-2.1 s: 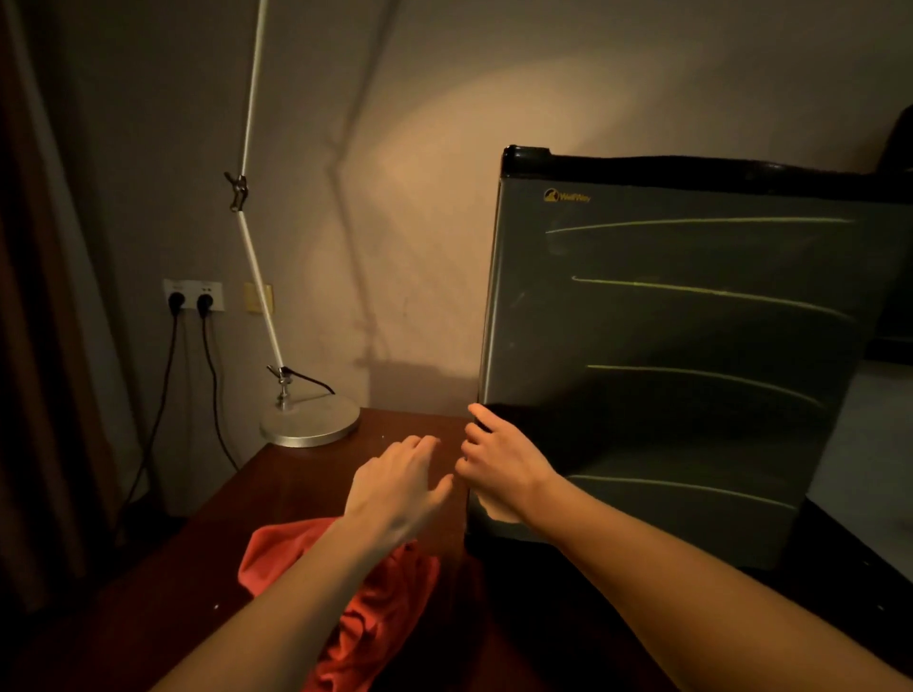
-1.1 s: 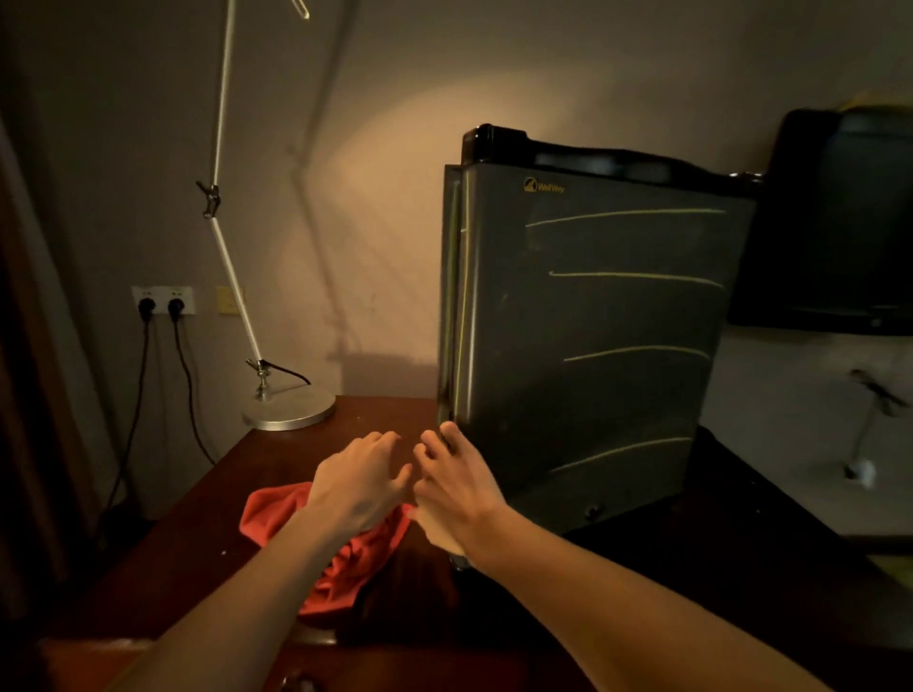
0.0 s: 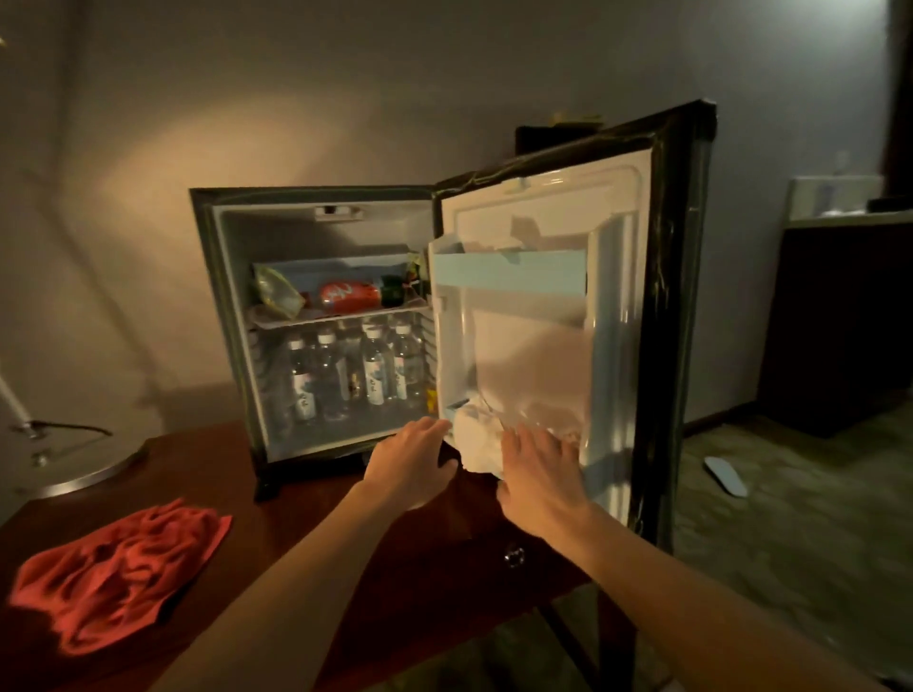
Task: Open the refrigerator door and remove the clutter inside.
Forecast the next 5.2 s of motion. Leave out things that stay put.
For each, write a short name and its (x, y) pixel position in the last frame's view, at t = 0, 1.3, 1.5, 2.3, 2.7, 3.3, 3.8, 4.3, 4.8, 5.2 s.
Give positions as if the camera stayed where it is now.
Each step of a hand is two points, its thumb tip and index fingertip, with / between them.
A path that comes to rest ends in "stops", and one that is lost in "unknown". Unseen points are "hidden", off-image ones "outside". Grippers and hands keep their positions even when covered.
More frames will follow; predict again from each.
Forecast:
mini refrigerator door: (556, 328) (568, 302) stops
small crumpled white tissue: (478, 432) (575, 389) (583, 375) (770, 541) (891, 642) outside hidden hidden hidden hidden
crumpled white tissue: hidden (606, 390) (624, 391) (833, 580) outside outside outside hidden hidden hidden
left hand: (459, 456)/(452, 417) (560, 390)/(571, 386) (559, 381)/(566, 380) (757, 531)/(772, 526) (867, 629)/(886, 629) outside outside/(895, 680) (848, 583)/(829, 564) (692, 455)/(676, 426) (556, 377)/(537, 341)
right hand: (497, 481)/(507, 432) (636, 390)/(613, 382) (654, 395)/(629, 376) (863, 594)/(834, 564) outside outside outside (892, 602)/(882, 576) (707, 450)/(715, 417) (578, 357)/(583, 321)

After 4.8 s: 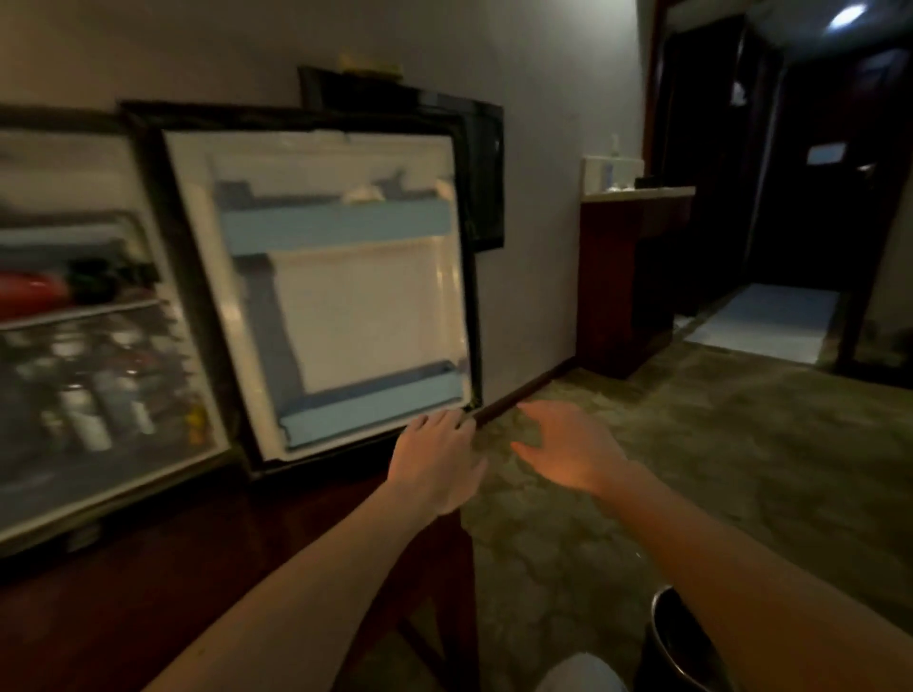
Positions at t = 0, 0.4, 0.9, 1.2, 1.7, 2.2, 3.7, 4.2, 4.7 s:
crumpled off-white tissue: (364, 194) (364, 194) (364, 194) (354, 204) (438, 291) (591, 467) hidden hidden hidden
left hand: (492, 450)/(478, 417) (319, 387)/(298, 338) (300, 280)/(281, 237) (315, 275)/(304, 245) (391, 321)/(376, 290) (559, 450)/(544, 423) (650, 590)/(633, 566) (556, 506)/(531, 465) (256, 476)/(233, 449)
right hand: (507, 440)/(516, 400) (349, 355)/(357, 306) (340, 209)/(343, 156) (372, 199)/(363, 200) (448, 278)/(438, 270) (603, 443)/(592, 429) (685, 600)/(687, 590) (563, 515)/(573, 471) (272, 468)/(283, 414)

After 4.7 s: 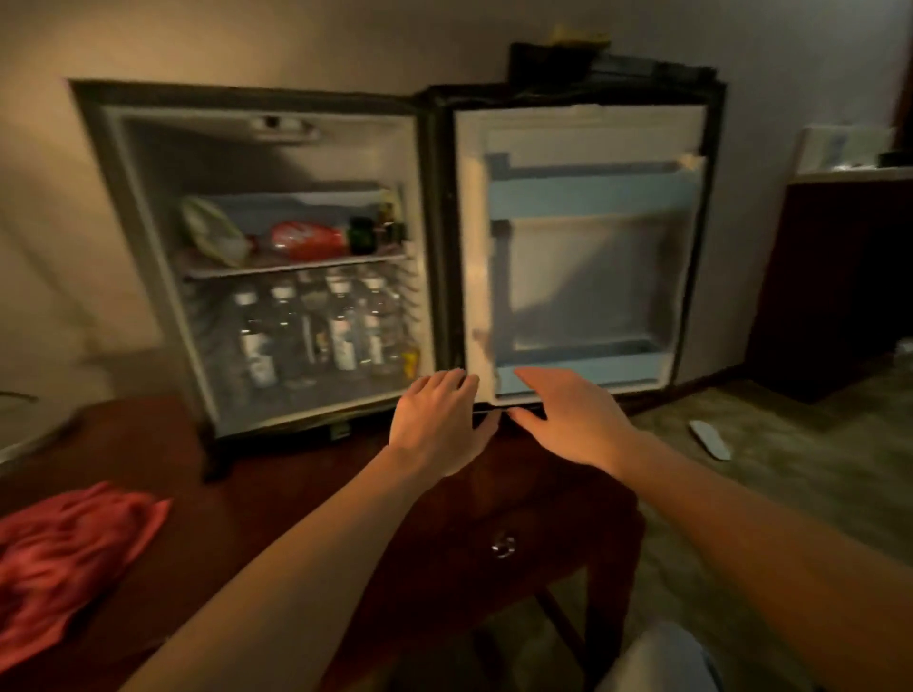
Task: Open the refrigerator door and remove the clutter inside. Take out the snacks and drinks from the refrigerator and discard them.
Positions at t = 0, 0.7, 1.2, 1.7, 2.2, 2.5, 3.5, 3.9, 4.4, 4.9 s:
clear plastic bag: (224, 357) (224, 357) (224, 357) (223, 348) (243, 350) (282, 355) (672, 439) (861, 546) outside outside
small yellow snack wrapper: (411, 362) (411, 362) (410, 353) (409, 344) (408, 360) (403, 372) (709, 471) (897, 601) outside hidden
left hand: (498, 410)/(474, 385) (296, 411)/(274, 390) (292, 393)/(274, 381) (280, 382)/(245, 340) (240, 409)/(253, 398) (272, 409)/(281, 402) (668, 462)/(673, 455) (842, 579)/(853, 573) outside outside
right hand: (507, 406)/(513, 363) (345, 386)/(351, 361) (382, 368)/(397, 325) (399, 376)/(394, 344) (413, 372)/(407, 358) (410, 381)/(405, 371) (740, 485)/(726, 449) outside outside outside

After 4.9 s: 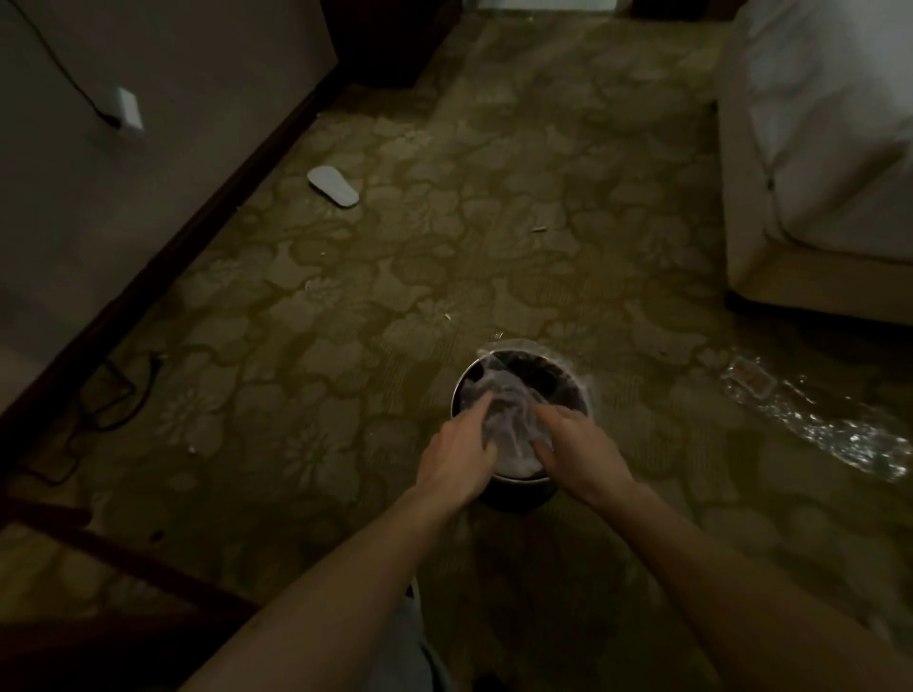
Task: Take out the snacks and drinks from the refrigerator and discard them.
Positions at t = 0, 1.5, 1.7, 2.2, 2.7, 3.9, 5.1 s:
clear plastic bag: (506, 421) hidden hidden hidden hidden hidden (499, 446)

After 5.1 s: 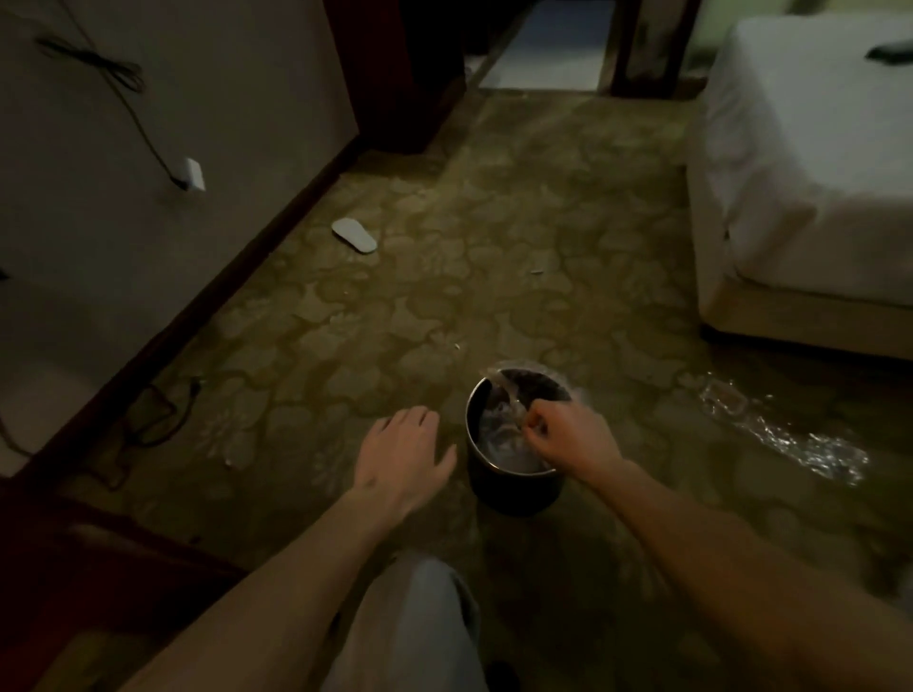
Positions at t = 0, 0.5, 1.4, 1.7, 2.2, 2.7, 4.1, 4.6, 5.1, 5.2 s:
left hand: (458, 441)/(438, 417) (476, 443)/(461, 424) (203, 476)/(177, 402) outside unknown
right hand: (525, 424)/(530, 428) (528, 448)/(525, 436) (268, 471)/(268, 370) outside unknown

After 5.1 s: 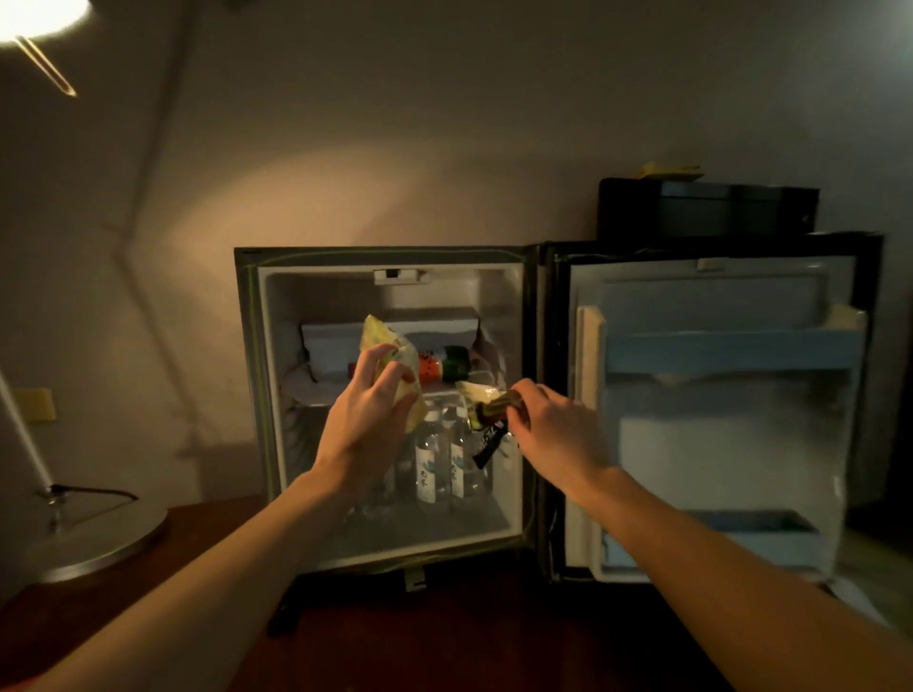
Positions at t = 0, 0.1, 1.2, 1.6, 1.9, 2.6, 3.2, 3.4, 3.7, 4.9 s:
yellow-green snack bag: (391, 360) (412, 381) outside outside outside outside hidden hidden hidden hidden
black and cream snack packet: (488, 408) (503, 438) outside outside outside outside hidden hidden hidden hidden
left hand: (413, 394)/(404, 371) (434, 419)/(430, 398) outside outside outside outside outside outside outside (371, 452)/(350, 412)
right hand: (507, 406)/(512, 396) (526, 434)/(529, 422) outside outside outside outside outside outside outside (458, 428)/(465, 380)

